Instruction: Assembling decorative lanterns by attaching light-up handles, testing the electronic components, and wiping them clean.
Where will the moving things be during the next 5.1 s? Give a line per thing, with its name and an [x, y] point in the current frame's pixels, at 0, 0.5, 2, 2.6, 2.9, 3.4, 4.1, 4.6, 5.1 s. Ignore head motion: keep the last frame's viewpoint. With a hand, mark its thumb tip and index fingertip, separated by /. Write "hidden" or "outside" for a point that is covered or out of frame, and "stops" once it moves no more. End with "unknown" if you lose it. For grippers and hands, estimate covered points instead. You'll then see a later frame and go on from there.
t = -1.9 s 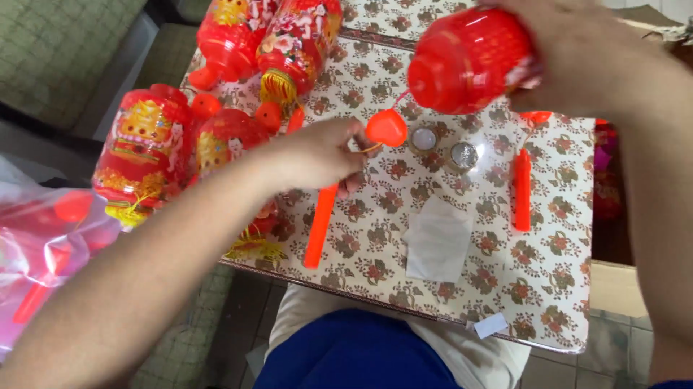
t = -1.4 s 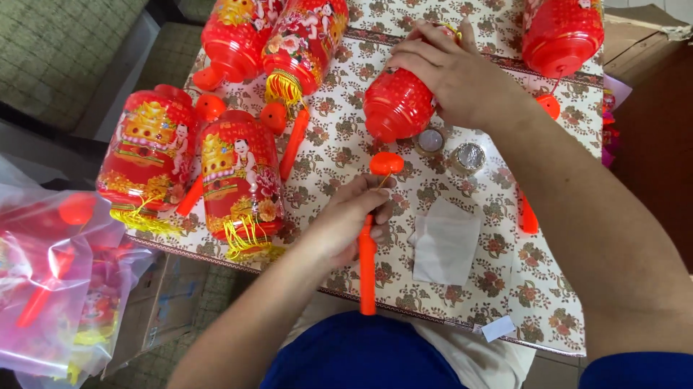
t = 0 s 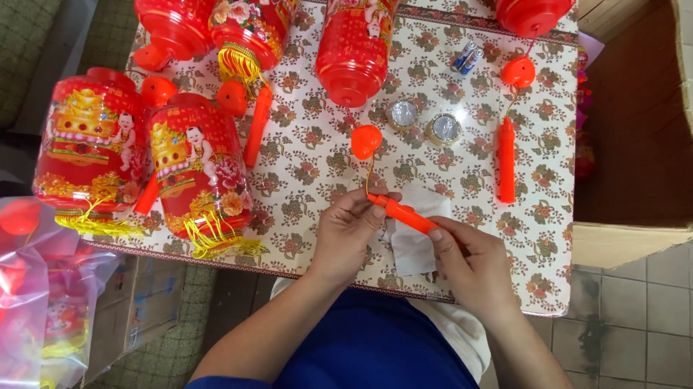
orange tube handle: [419, 223] [424, 219] [423, 217] [433, 208] [448, 196] [448, 176] [416, 161] stops
blue and silver battery: [471, 62] [471, 62] [471, 62] [471, 62] [471, 62] [471, 62] [471, 62] [478, 69] [437, 157]
left hand: [384, 206]/[385, 189] [382, 202]/[382, 186] [382, 198]/[378, 186] [376, 179]/[372, 195] [385, 197]/[367, 201] [445, 198]/[451, 145] [424, 171]/[427, 145] [415, 168]/[425, 146] [416, 166]/[425, 148]
right hand: [437, 230]/[427, 222] [430, 227]/[432, 209] [427, 218]/[422, 208] [433, 208]/[435, 208] [443, 208]/[454, 196] [448, 184]/[446, 166] [468, 71]/[497, 47] [476, 71]/[483, 62] [431, 166]/[435, 149]

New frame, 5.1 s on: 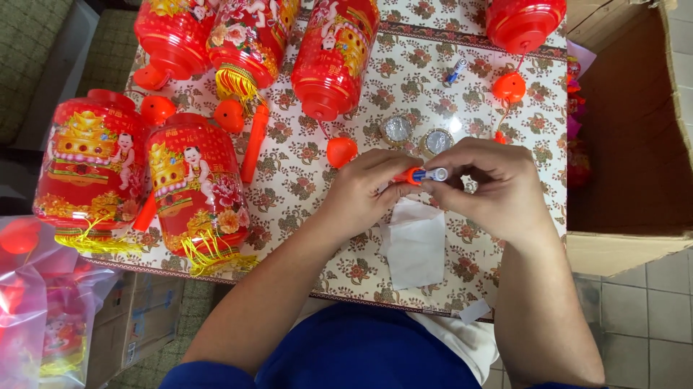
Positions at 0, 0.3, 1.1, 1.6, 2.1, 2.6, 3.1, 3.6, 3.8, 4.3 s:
orange tube handle: [406, 176] [404, 176] [409, 170] [412, 169] [410, 173] [411, 172] [416, 171] [444, 179] [436, 187] [421, 234]
orange handle cap with wire: hidden hidden hidden hidden hidden hidden hidden [354, 205] [361, 203] [370, 201]
blue and silver battery: [455, 72] [455, 72] [455, 72] [452, 124] [438, 162] [420, 168] [418, 161] [444, 171] [415, 173] [391, 216]
left hand: [410, 182]/[418, 165] [417, 187]/[416, 164] [417, 183]/[418, 158] [419, 183]/[419, 159] [422, 186]/[421, 162] [413, 179]/[420, 156] [422, 186]/[420, 153] [373, 202]/[354, 184] [372, 202]/[357, 178] [363, 194]/[350, 173]
right hand: [424, 184]/[427, 168] [416, 182]/[412, 164] [449, 82]/[474, 55] [445, 127]/[450, 124] [423, 171]/[435, 159] [423, 200]/[429, 143] [402, 189]/[408, 177] [433, 189]/[436, 174] [432, 197]/[436, 180] [419, 243]/[416, 229]

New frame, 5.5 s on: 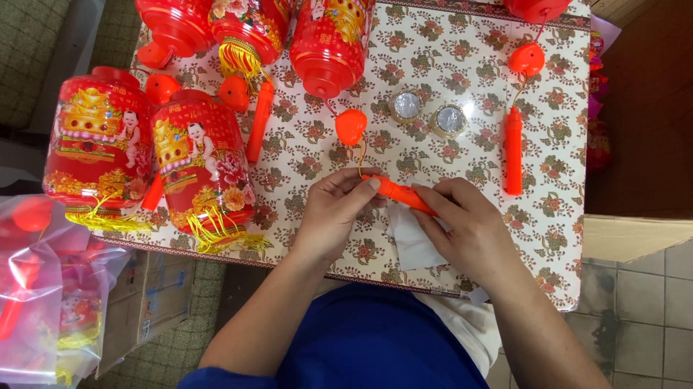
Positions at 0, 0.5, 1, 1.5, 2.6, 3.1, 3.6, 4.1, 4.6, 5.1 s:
left hand: [378, 182]/[378, 171] [382, 188]/[382, 175] [379, 186]/[381, 185] [381, 188]/[381, 182] [377, 194]/[377, 186] [377, 199]/[378, 179] [378, 202]/[378, 184] stops
right hand: [414, 205]/[413, 187] [419, 201]/[420, 185] [425, 188]/[425, 188] [421, 192]/[423, 185] [413, 202]/[416, 194] [408, 212]/[414, 199] [424, 199]/[416, 211] [396, 221]/[406, 197] [403, 214]/[412, 198] [409, 213]/[409, 196]

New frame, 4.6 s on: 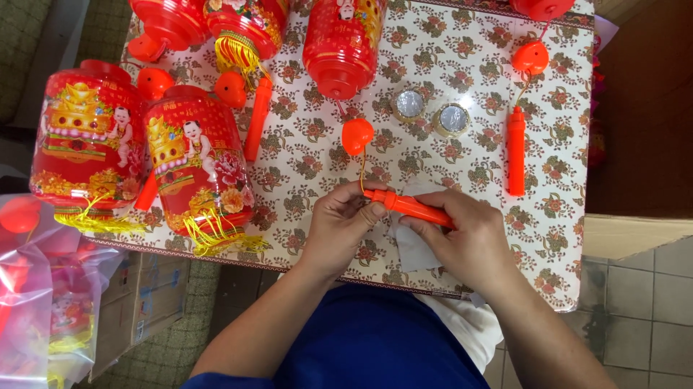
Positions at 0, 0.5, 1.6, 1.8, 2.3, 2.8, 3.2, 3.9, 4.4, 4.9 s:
red decorated plastic lantern: [344, 41] [344, 41] [344, 41] [344, 41] [344, 41] [344, 41] [344, 41] [344, 41] [344, 41] [361, 74]
orange tube handle: [420, 211] [419, 211] [418, 214] [418, 214] [417, 214] [416, 221] [420, 217] [421, 219] [424, 217] [493, 238]
orange handle cap with wire: [377, 196] [375, 195] [374, 192] [374, 192] [377, 192] [374, 200] [380, 199] [382, 202] [389, 203] [456, 237]
left hand: [383, 204]/[382, 188] [383, 203]/[381, 187] [379, 200]/[381, 184] [379, 201]/[381, 185] [380, 201]/[385, 183] [386, 205]/[386, 191] [392, 209]/[396, 191] [395, 213]/[398, 195] [393, 213]/[396, 190] [405, 50]/outside
right hand: [406, 216]/[416, 199] [412, 215]/[412, 198] [410, 221]/[406, 198] [412, 224]/[407, 207] [419, 219]/[404, 209] [417, 223]/[399, 220] [413, 219]/[399, 215] [408, 218]/[403, 220] [416, 218]/[410, 221] [480, 241]/[473, 241]

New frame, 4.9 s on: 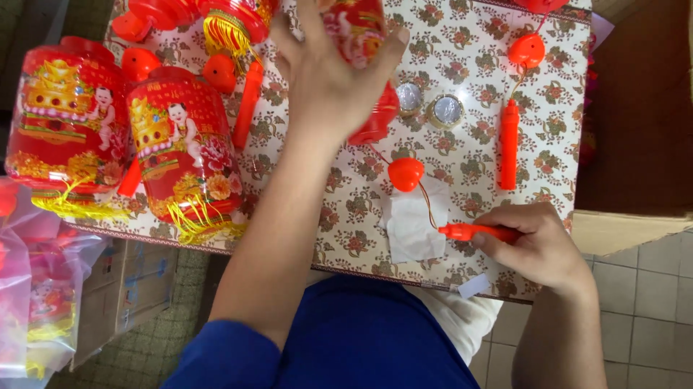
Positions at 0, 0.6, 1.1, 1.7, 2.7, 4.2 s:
red decorated plastic lantern: [357, 59] [339, 57] [344, 63] [343, 60] [345, 53] [341, 64]
orange tube handle: [485, 232] [489, 225] [487, 224] [487, 224] [486, 219] [488, 217]
orange handle cap with wire: [448, 230] [463, 211] [460, 212] [461, 211] [462, 202] [468, 200]
left hand: [403, 37]/outside [309, 63]/[274, 5] [308, 66]/[286, 8] [327, 76]/[278, 7] [298, 46]/[301, 14] [302, 44]/[285, 28]
right hand: [472, 235]/[466, 235] [485, 228]/[474, 215] [483, 229]/[473, 218] [481, 226]/[472, 218] [475, 232]/[470, 217] [498, 214]/[478, 217]

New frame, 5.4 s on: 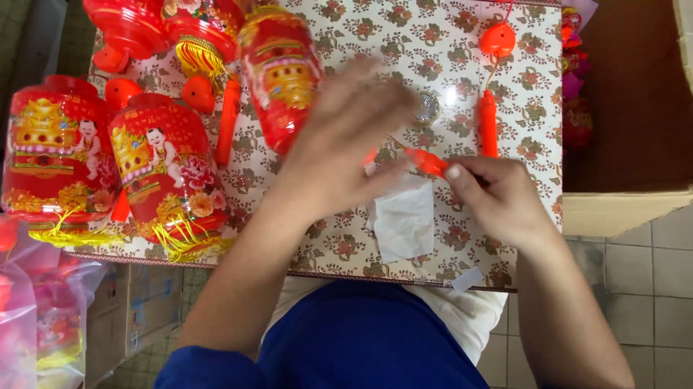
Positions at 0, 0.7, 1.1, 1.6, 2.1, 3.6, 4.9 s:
orange tube handle: [444, 170] [443, 156] [432, 154] [433, 151] [444, 151] [449, 160] [442, 156]
orange handle cap with wire: [416, 156] [410, 149] [403, 144] [400, 145] [405, 144] [412, 157] [405, 152]
left hand: [426, 159]/[415, 112] [405, 155]/[412, 133] [399, 151]/[404, 135] [398, 153]/[405, 135] [408, 153]/[409, 131] [414, 172]/[422, 147] [413, 164]/[419, 142]
right hand: [450, 170]/[443, 187] [429, 168]/[423, 164] [445, 155]/[423, 135] [431, 153]/[428, 141] [440, 155]/[436, 125] [429, 173]/[435, 149] [428, 163]/[428, 141]

